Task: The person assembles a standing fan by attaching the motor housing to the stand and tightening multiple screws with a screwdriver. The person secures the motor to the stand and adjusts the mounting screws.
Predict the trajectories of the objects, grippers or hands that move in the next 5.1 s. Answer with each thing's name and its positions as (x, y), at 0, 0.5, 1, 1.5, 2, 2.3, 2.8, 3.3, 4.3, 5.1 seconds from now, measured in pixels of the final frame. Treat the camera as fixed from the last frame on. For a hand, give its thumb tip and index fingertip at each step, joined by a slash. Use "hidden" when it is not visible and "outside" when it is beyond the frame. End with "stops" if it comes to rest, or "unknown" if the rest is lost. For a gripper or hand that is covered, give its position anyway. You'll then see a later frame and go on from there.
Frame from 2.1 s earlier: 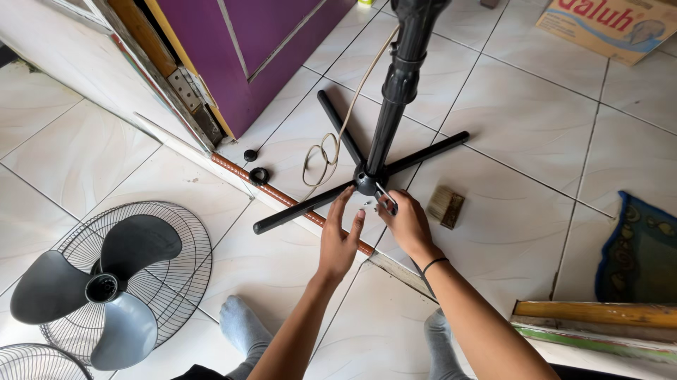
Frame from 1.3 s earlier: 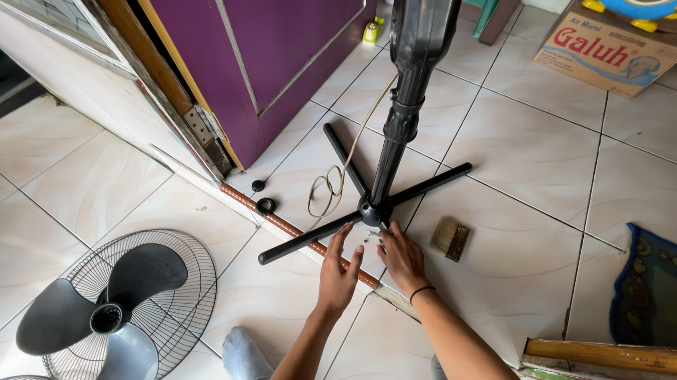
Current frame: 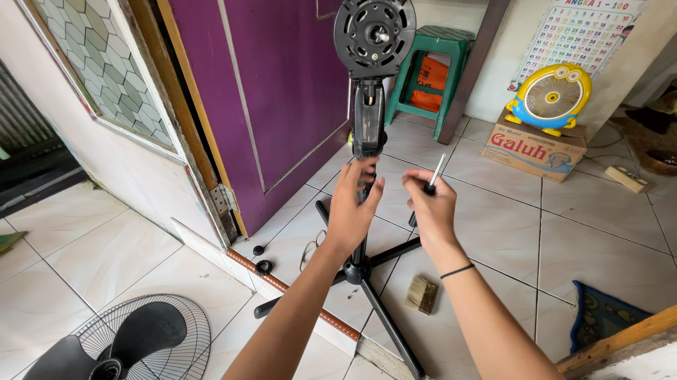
black-handled screwdriver: (429, 188) (440, 182) (432, 149) (428, 121) (442, 94) (441, 70) (443, 25) (449, 38) (436, 105) (426, 116)
left hand: (383, 181)/(377, 162) (383, 137)/(347, 99) (391, 125)/(351, 81) (392, 119)/(364, 82) (385, 107)/(350, 75) (384, 90)/(325, 31) (384, 84)/outside (386, 87)/outside (362, 80)/(352, 77) (396, 103)/(391, 100)
right hand: (406, 179)/(407, 175) (442, 138)/(438, 135) (440, 99)/(434, 107) (435, 74)/(431, 84) (428, 65)/(426, 72) (415, 52)/(412, 51) (420, 8)/(418, 16) (428, 11)/(425, 19) (405, 90)/(409, 91) (400, 96)/(399, 103)

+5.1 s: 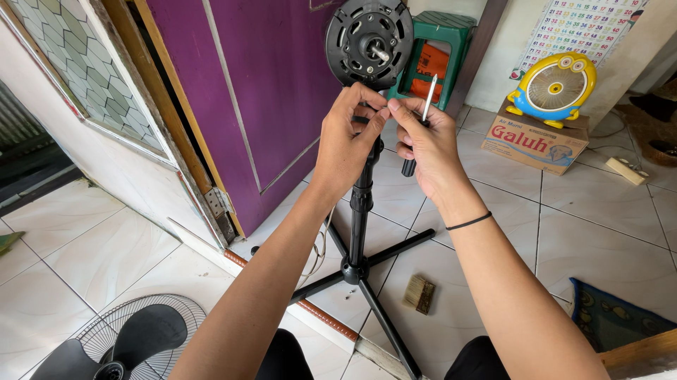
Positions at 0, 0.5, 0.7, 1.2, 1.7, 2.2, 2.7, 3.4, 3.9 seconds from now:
black-handled screwdriver: (421, 125) (415, 131) (411, 129) (412, 140) (412, 140) (408, 132) (410, 133) (432, 114) (438, 97)
small silver screw: hidden hidden (380, 95) (384, 107) (381, 105) (386, 91) (390, 91) (403, 69) (401, 59)
left hand: (389, 112)/(384, 109) (381, 105)/(380, 106) (378, 110)/(380, 104) (378, 105)/(384, 101) (379, 104)/(376, 93) (380, 103)/(380, 88) (384, 96)/(389, 100) (397, 78)/(409, 74) (397, 64)/(411, 62)
right hand: (394, 104)/(393, 110) (409, 122)/(405, 100) (398, 133)/(396, 107) (395, 149)/(392, 107) (394, 145)/(389, 101) (398, 139)/(392, 89) (394, 141)/(395, 89) (423, 127)/(434, 104) (432, 109)/(444, 87)

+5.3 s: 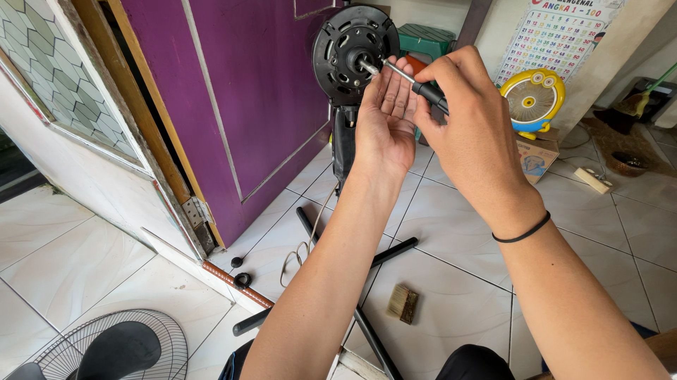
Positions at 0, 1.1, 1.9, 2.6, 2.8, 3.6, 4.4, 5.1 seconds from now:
black-handled screwdriver: (420, 88) (410, 72) (410, 63) (406, 67) (405, 63) (405, 69) (402, 60) (406, 58)
small silver screw: (384, 61) (379, 57) (377, 55) (376, 56) (375, 55) (375, 57) (371, 56) (374, 51)
left hand: (375, 72)/(393, 61) (375, 73)/(391, 58) (368, 104)/(350, 102) (331, 74)/(300, 43) (330, 81)/(304, 50) (333, 85)/(332, 23) (336, 90)/(336, 5) (335, 85)/(330, 8)
right hand: (418, 101)/(425, 81) (407, 87)/(409, 61) (405, 71)/(418, 63) (407, 81)/(410, 60) (401, 74)/(409, 51) (392, 70)/(411, 63) (397, 66)/(413, 50) (406, 66)/(425, 50)

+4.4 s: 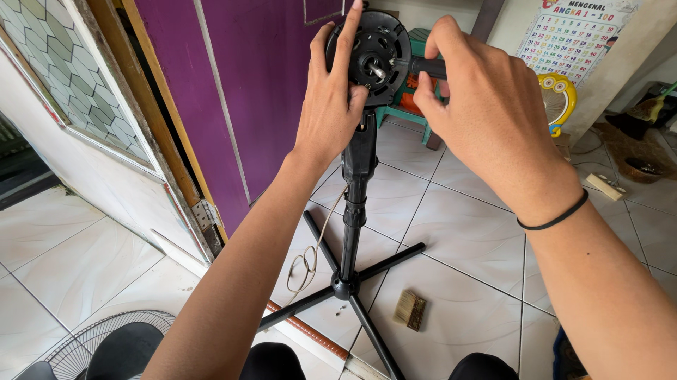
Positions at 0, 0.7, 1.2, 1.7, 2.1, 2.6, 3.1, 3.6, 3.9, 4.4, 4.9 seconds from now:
right hand: (418, 72)/(434, 57) (425, 72)/(445, 56) (431, 83)/(453, 65) (443, 83)/(462, 59) (423, 61)/(455, 50) (437, 70)/(463, 60) (430, 71)/(445, 57) (432, 66)/(451, 62) (430, 64)/(453, 62) (441, 76)/(456, 60) (429, 72)/(450, 63)

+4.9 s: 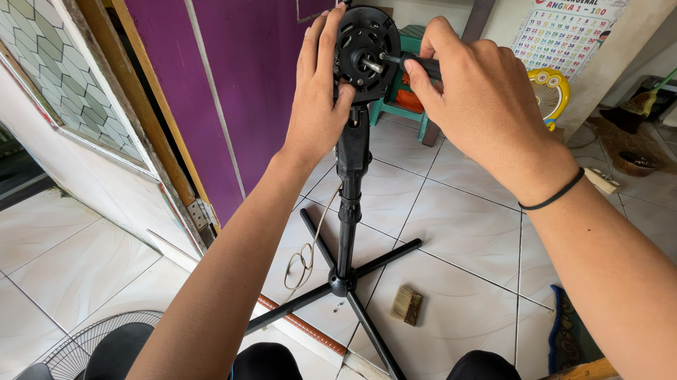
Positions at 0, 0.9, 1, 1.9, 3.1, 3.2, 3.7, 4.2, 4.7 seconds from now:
right hand: (411, 67)/(431, 58) (407, 64)/(423, 50) (406, 60)/(429, 52) (408, 63)/(434, 61) (404, 65)/(428, 57) (402, 63)/(425, 61) (416, 56)/(446, 61) (411, 64)/(422, 49) (406, 60)/(434, 57)

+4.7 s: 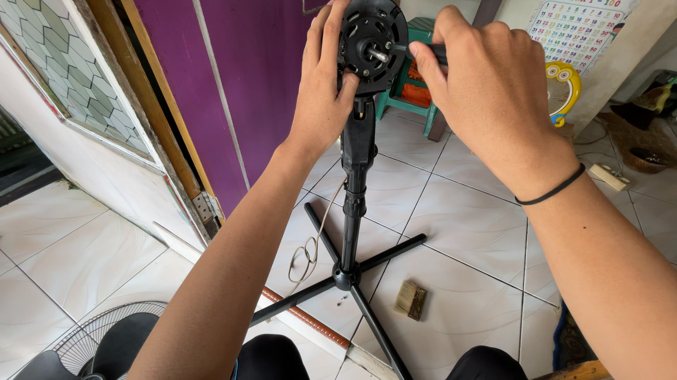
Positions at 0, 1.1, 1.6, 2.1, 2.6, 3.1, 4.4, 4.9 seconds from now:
black-handled screwdriver: (419, 51) (420, 54) (420, 55) (419, 53) (419, 55) (420, 56) (419, 60) (426, 67)
left hand: (344, 80)/(343, 2) (348, 80)/(340, 13) (347, 76)/(337, 13) (348, 78)/(340, 12) (349, 76)/(339, 14) (349, 77)/(340, 14) (349, 79)/(340, 12) (354, 81)/(340, 22)
right hand: (416, 50)/(446, 47) (414, 55)/(437, 54) (412, 65)/(435, 53) (409, 62)/(418, 53) (412, 58)/(417, 56) (409, 55)/(415, 58) (409, 63)/(411, 53) (419, 69)/(422, 66)

